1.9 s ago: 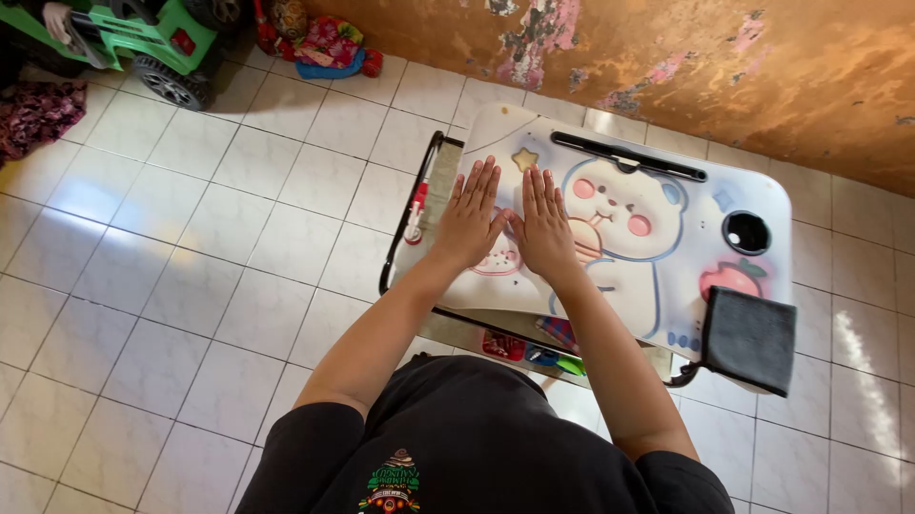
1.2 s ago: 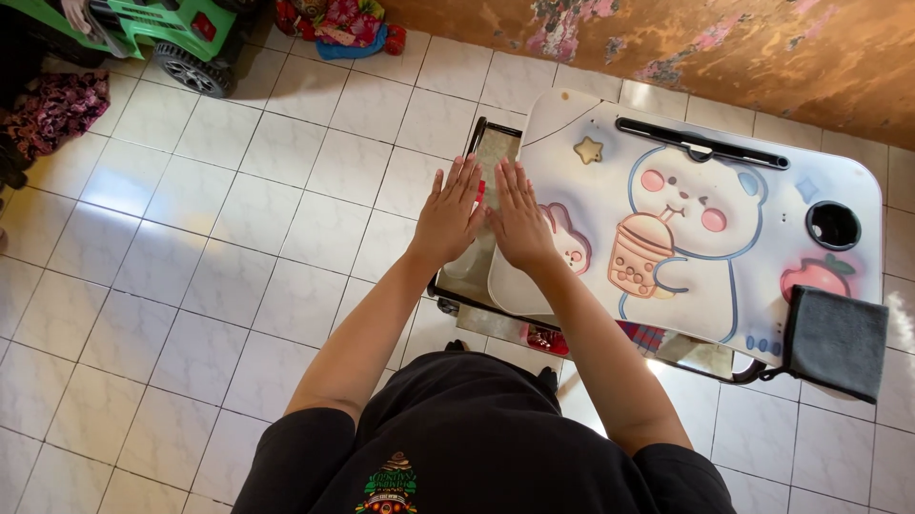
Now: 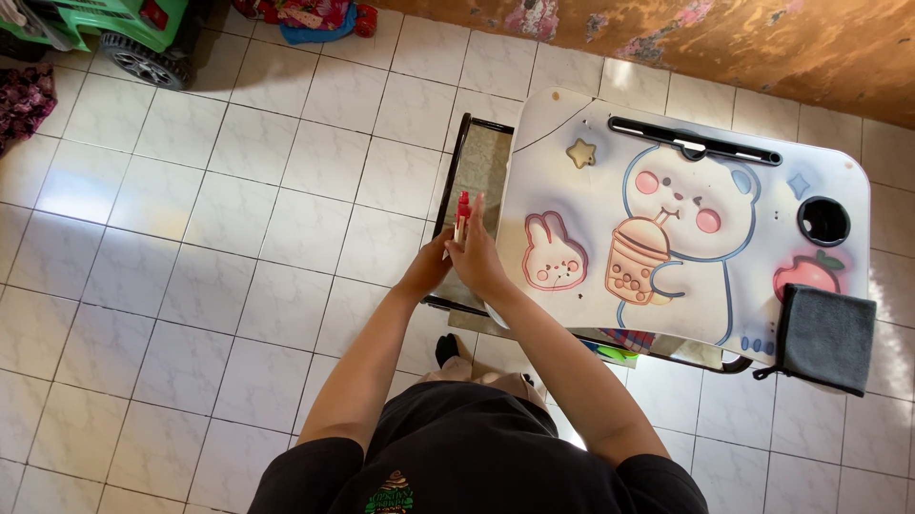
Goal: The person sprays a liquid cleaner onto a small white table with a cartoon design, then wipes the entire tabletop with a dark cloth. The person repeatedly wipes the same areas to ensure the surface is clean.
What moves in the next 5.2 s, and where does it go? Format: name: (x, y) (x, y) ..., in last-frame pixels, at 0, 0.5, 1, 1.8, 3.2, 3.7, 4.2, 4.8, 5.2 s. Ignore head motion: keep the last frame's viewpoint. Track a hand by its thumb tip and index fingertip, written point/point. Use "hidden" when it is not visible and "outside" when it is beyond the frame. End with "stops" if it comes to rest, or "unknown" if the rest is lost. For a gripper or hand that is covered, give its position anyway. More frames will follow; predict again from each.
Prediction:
white spray bottle with red nozzle: (460, 233) (467, 236) (539, 307) (638, 393) (574, 451) (588, 459) (587, 463) (576, 471) (607, 474)
left hand: (461, 254)/(467, 233) (464, 257)/(468, 234) (545, 304)/(551, 267) (627, 421)/(603, 334) (599, 475)/(562, 413) (608, 482)/(579, 419) (609, 488)/(578, 397) (610, 505)/(561, 408) (631, 505)/(590, 418)
right hand: (446, 249)/(482, 194) (441, 243)/(472, 196) (504, 276)/(548, 209) (681, 340)/(649, 284) (547, 367)/(559, 355) (572, 369)/(585, 361) (557, 380)/(575, 371) (532, 392)/(544, 382) (566, 400)/(575, 388)

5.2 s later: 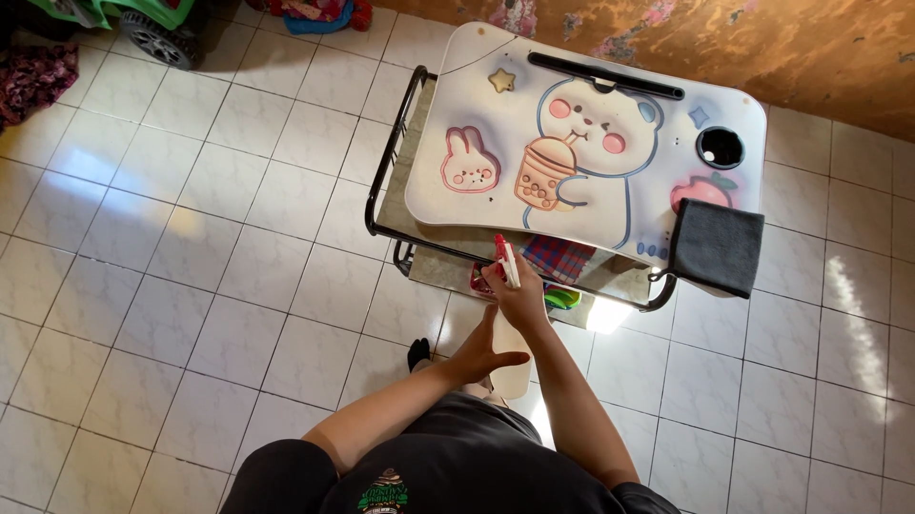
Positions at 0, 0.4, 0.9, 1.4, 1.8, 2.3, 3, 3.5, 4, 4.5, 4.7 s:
white spray bottle with red nozzle: (509, 326) (528, 310) (541, 311) (546, 319) (552, 338) (557, 330) (598, 327) (611, 349) (596, 346) (597, 354) (592, 343)
left hand: (532, 360)/(508, 297) (549, 349)/(533, 295) (554, 348)/(545, 295) (556, 356)/(554, 301) (574, 372)/(562, 299) (577, 369)/(559, 303) (614, 367)/(603, 303) (631, 389)/(609, 315) (606, 388)/(605, 331) (603, 400)/(602, 329) (595, 388)/(603, 329)
right hand: (483, 272)/(494, 265) (511, 254)/(523, 246) (530, 245)/(540, 245) (540, 253)/(555, 258) (527, 280)/(548, 274) (537, 275)/(553, 270) (600, 261)/(611, 268) (597, 285)/(608, 294) (605, 277)/(612, 288) (608, 291)/(617, 305) (611, 278)/(623, 284)

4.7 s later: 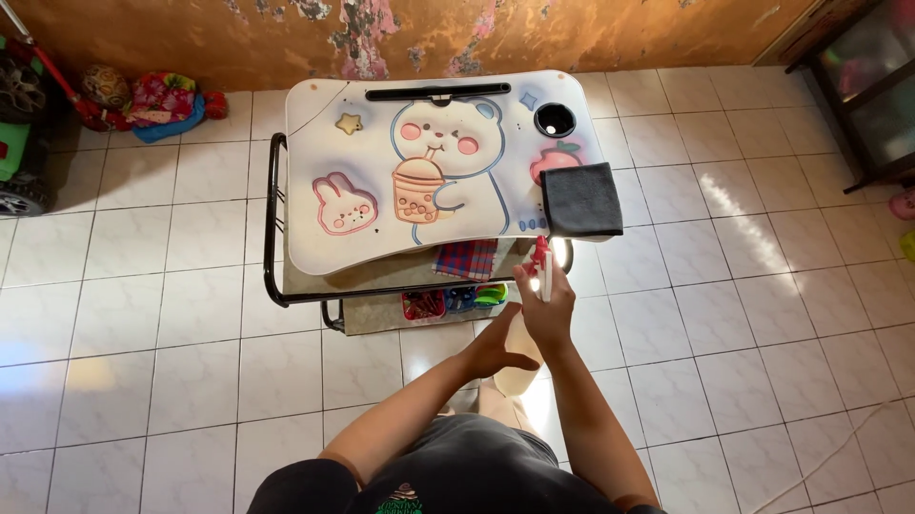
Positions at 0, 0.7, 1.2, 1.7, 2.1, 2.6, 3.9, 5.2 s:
white spray bottle with red nozzle: (523, 328) (591, 307) (596, 317) (572, 329) (555, 347) (484, 348) (558, 279) (455, 281)
left hand: (542, 368)/(531, 312) (613, 344)/(594, 287) (623, 351)/(595, 297) (601, 357)/(565, 300) (578, 383)/(560, 324) (510, 377)/(480, 313) (583, 317)/(563, 257) (476, 323)/(451, 273)
right hand: (513, 265)/(527, 266) (586, 241)/(594, 255) (593, 251)/(600, 260) (548, 267)/(563, 269) (541, 285)/(556, 290) (446, 294)/(465, 286) (553, 213)/(564, 214) (429, 273)/(436, 213)

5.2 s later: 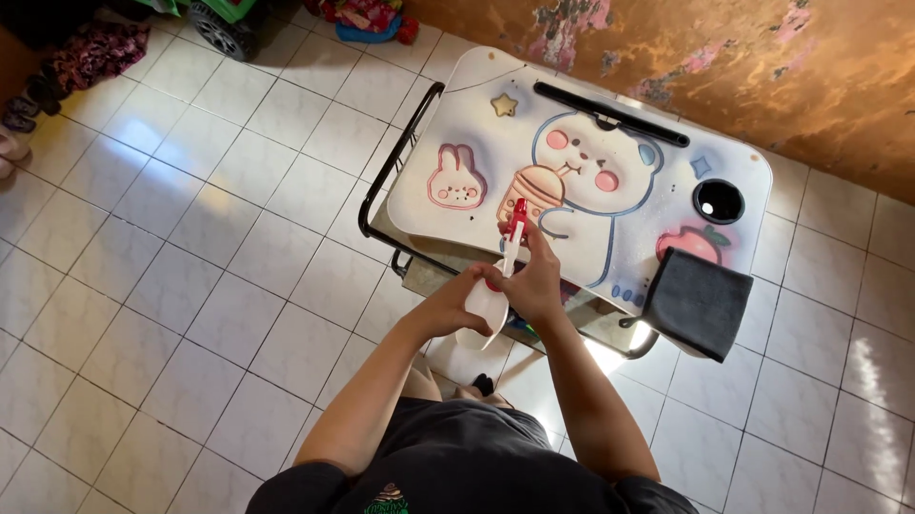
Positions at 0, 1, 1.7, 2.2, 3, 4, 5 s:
white spray bottle with red nozzle: (493, 288) (344, 162) (358, 149) (378, 152) (390, 153) (399, 156) (404, 135)
left hand: (489, 336)/(496, 279) (343, 218)/(362, 163) (355, 199)/(378, 150) (372, 199)/(394, 158) (386, 200)/(402, 162) (392, 208)/(409, 169) (391, 184)/(401, 136)
right hand: (473, 268)/(512, 218) (311, 156)/(352, 88) (336, 148)/(377, 80) (362, 161)/(375, 99) (376, 159)/(384, 108) (387, 163)/(395, 105) (381, 147)/(403, 96)

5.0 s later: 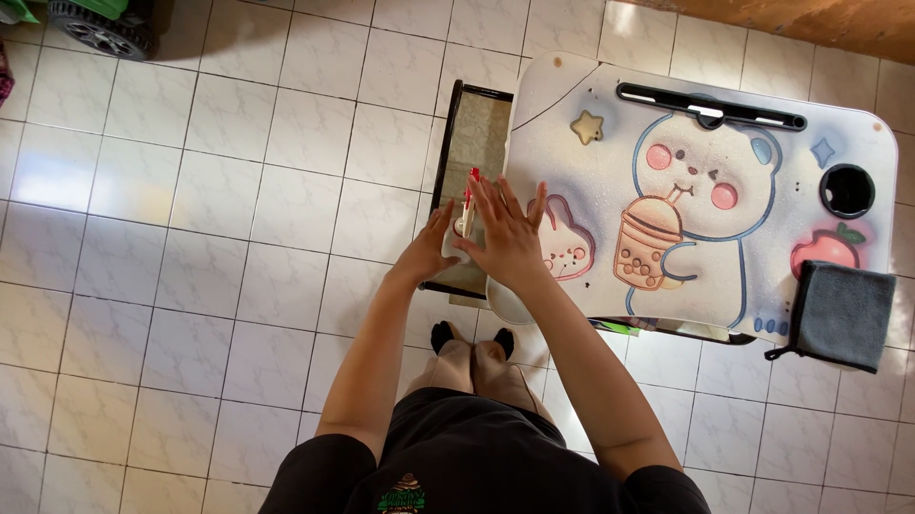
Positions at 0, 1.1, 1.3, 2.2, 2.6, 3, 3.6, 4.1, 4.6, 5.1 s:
dark gray folded cloth: (842, 316) (842, 316) (842, 316) (842, 316) (842, 316) (842, 316) (842, 316) (821, 303) (821, 303) (805, 299)
left hand: (460, 265)/(453, 202) (529, 270)/(519, 214) (541, 284)/(532, 229) (665, 292)/(663, 238) (707, 289)/(710, 237) (762, 295)/(773, 245) (804, 314)/(815, 267) (790, 309)/(828, 272) (798, 308)/(826, 274) (780, 303)/(805, 269)

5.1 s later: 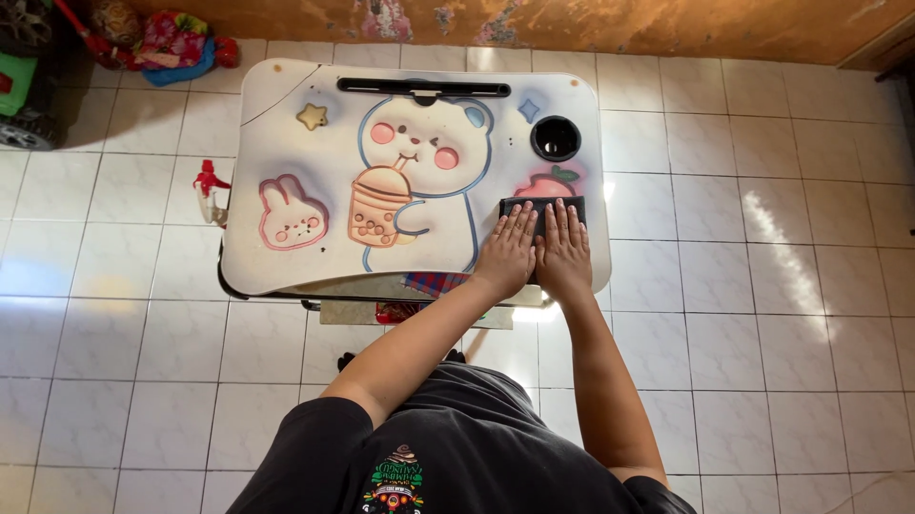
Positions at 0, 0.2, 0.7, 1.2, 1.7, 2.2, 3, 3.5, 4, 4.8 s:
dark gray folded cloth: (542, 240) (527, 237) (470, 238) (415, 240) (365, 245) (323, 245) (288, 245) (282, 249) (276, 250) (285, 213)
left hand: (531, 250)/(536, 213) (517, 248)/(521, 211) (462, 249)/(466, 211) (411, 252)/(413, 214) (363, 256)/(361, 218) (324, 257)/(320, 220) (288, 252)/(285, 217) (283, 247)/(275, 213) (282, 254)/(274, 216) (284, 216)/(278, 181)
right hand: (537, 243)/(548, 209) (522, 240)/(532, 207) (467, 239)/(473, 204) (414, 242)/(411, 208) (365, 249)/(359, 213) (327, 248)/(320, 213) (290, 246)/(281, 211) (289, 248)/(280, 214) (282, 249)/(274, 216) (292, 214)/(286, 182)

